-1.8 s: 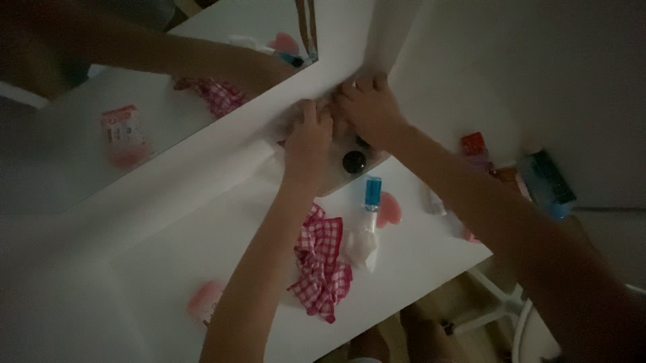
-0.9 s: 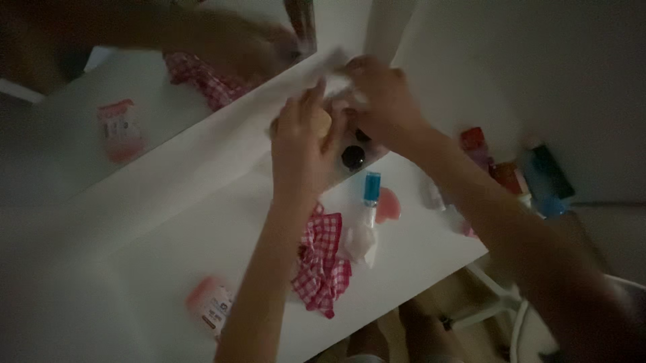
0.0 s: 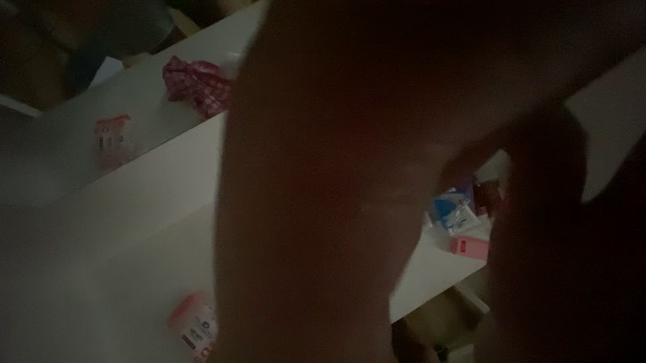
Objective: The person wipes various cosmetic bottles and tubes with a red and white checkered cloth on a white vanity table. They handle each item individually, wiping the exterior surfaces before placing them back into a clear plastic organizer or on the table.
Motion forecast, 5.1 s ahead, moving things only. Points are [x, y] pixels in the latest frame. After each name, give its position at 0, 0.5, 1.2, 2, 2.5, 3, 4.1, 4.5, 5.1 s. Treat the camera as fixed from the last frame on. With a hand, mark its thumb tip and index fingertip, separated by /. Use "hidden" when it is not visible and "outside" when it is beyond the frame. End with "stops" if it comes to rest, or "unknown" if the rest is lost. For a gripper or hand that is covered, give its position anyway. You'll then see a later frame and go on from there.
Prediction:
red and white checkered cloth: [318, 245] [318, 245] [318, 245] [318, 245] [318, 245] [310, 245] [326, 189] [331, 213] [340, 191]
clear bottle with blue cap: [529, 183] [529, 183] [529, 183] [529, 183] [519, 188] [502, 206] [378, 202] [336, 201] [355, 198]
right hand: [434, 310]/[438, 181] [429, 252]/[412, 81] [424, 207]/[422, 187] [500, 225]/[505, 214] [515, 217]/[532, 204] [526, 189]/[491, 195] [370, 193]/[349, 196] [349, 204]/[337, 190] [362, 207]/[361, 188]

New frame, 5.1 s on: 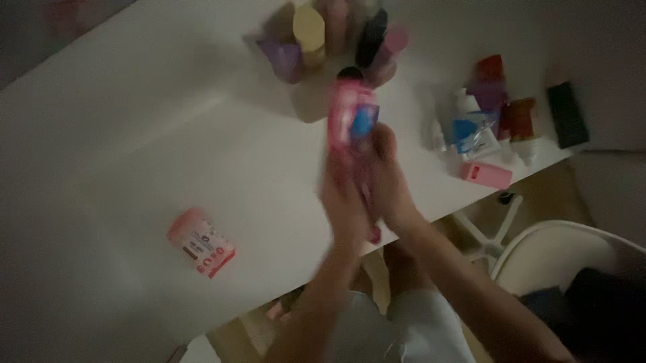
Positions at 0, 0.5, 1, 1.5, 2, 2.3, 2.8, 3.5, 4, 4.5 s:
red and white checkered cloth: [345, 126] [315, 198] [274, 158] [255, 159] [255, 159] [255, 159] [255, 159] [255, 159] [278, 157] [292, 160]
clear bottle with blue cap: [361, 136] [330, 169] [361, 97] [385, 34] [366, 49] [364, 61] [370, 65] stops
bottle with round black cap: [350, 75] [350, 75] [350, 75] [352, 79] [337, 81] [340, 81] [344, 79] [345, 80] [343, 86] [343, 86]
left hand: [343, 163]/[349, 154] [287, 183]/[312, 178] [292, 163]/[270, 157] [368, 87]/[352, 52] [347, 93]/[331, 77] [347, 96]/[330, 79] [353, 93]/[338, 73] [352, 96]/[336, 63] [300, 166]/[285, 146] [304, 187]/[289, 170]
right hand: [367, 146]/[368, 122] [337, 187]/[350, 140] [381, 118]/[387, 75] [391, 47]/outside [367, 69]/[373, 29] [372, 75]/[373, 39] [380, 73]/[375, 41] [381, 77]/[372, 31] [498, 131]/[505, 118] [469, 151]/[497, 139]

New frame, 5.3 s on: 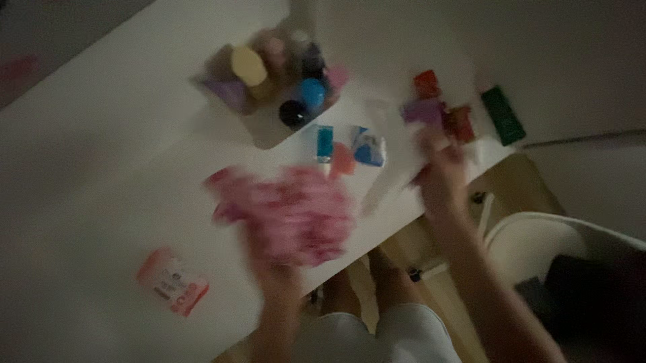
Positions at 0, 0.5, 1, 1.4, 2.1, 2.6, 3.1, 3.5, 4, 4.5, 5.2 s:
red and white checkered cloth: [291, 214] [308, 181] [290, 179] [315, 228] [228, 225] [252, 231] [229, 208] stops
white tube: hidden hidden hidden [337, 182] [300, 209] [275, 136] [241, 103] [242, 113] [243, 113] [238, 111] [239, 104]
purple tube: [227, 94] [227, 94] [227, 94] [227, 94] [227, 94] [227, 94] [227, 94] [222, 86] stops
left hand: [285, 237]/[263, 212] [350, 237]/[334, 198] [320, 207]/[306, 173] [332, 241]/[340, 237] [265, 219]/[286, 222] [263, 218]/[279, 230] [216, 131]/[208, 104] [232, 120]/[215, 95] [236, 116]/[229, 106] [229, 115]/[213, 93] [248, 119]/[224, 106]
right hand: [436, 137]/[431, 137] [351, 177]/[347, 168] [348, 176]/[344, 158] [353, 153]/[347, 150] [315, 182]/[308, 185] [280, 106]/[286, 118] [244, 93]/[252, 86] [244, 102]/[238, 93] [255, 106]/[255, 100] [254, 103]/[260, 101] [251, 97]/[257, 97]

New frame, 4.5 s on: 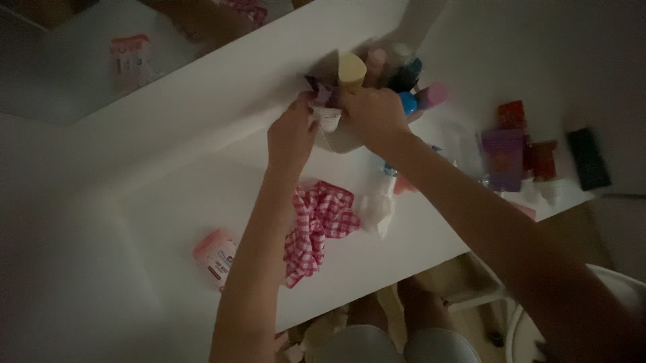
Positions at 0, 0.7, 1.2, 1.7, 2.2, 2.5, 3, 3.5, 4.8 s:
left hand: [319, 121]/[309, 99] [331, 126]/[313, 111] [328, 127]/[308, 110] [333, 149]/[306, 126] [332, 131]/[312, 118] [334, 129]/[309, 117] [301, 120]/[294, 94] [298, 89]/[302, 80] [353, 80]/[356, 53]
right hand: [347, 115]/[353, 113] [348, 109]/[353, 110] [349, 95]/[350, 88] [353, 180]/[350, 172] [356, 178]/[352, 173] [358, 178]/[354, 172] [349, 168]/[351, 153] [325, 140]/[319, 141] [329, 134]/[321, 143]

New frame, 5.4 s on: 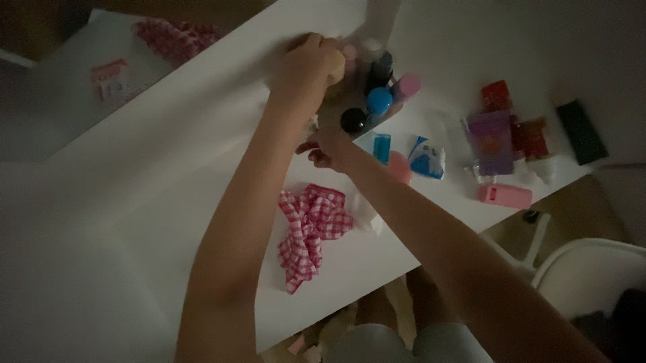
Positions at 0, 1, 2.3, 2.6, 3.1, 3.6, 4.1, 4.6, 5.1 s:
red and white checkered cloth: [311, 228] [311, 228] [311, 228] [311, 228] [311, 228] [311, 228] [311, 228] [310, 210] [300, 230]
white tube: [313, 122] [300, 121] stops
red spray bottle with white cap: [497, 97] [497, 97] [497, 97] [497, 97] [497, 97] [497, 97] [497, 97] [493, 117] [572, 140]
purple tube: hidden [294, 95] [308, 87] [308, 87] [316, 88] [305, 89] stops
left hand: [325, 70]/[331, 56] [284, 96]/[284, 74] [289, 108]/[293, 104] [285, 105]/[292, 98] [295, 94]/[301, 67] [435, 208]/[445, 191] [462, 221]/[475, 205] [315, 227]/[285, 214] [282, 245]/[277, 243]
right hand: [307, 133]/[302, 140] [322, 174]/[318, 160] [313, 140]/[310, 145] [310, 135]/[307, 143] [313, 129]/[310, 141] [487, 183]/[486, 177] [512, 181]/[542, 170] [495, 171]/[513, 163] [601, 132]/[597, 143]

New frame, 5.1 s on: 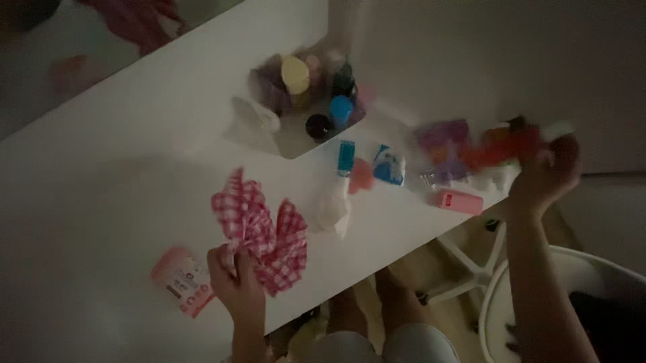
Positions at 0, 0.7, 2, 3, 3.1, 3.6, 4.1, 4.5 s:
red and white checkered cloth: [260, 234] [349, 200] [334, 227] [278, 219] [261, 214] [244, 233] stops
red spray bottle with white cap: [510, 147] hidden [367, 223] [327, 216] [325, 208] [302, 175] [246, 118] [246, 117]
left hand: [243, 250]/[238, 249] [388, 270]/[369, 227] [347, 257]/[339, 237] [277, 242]/[273, 232] [268, 241]/[254, 231] [300, 177]/[281, 141] [229, 132]/[204, 102] [230, 131]/[207, 103]
right hand: [536, 142]/[534, 151] [375, 190]/[356, 183] [401, 181]/[363, 191] [365, 197]/[331, 188] [357, 181]/[328, 180] [315, 147]/[303, 159] [328, 76]/[329, 55] [331, 75]/[331, 57]

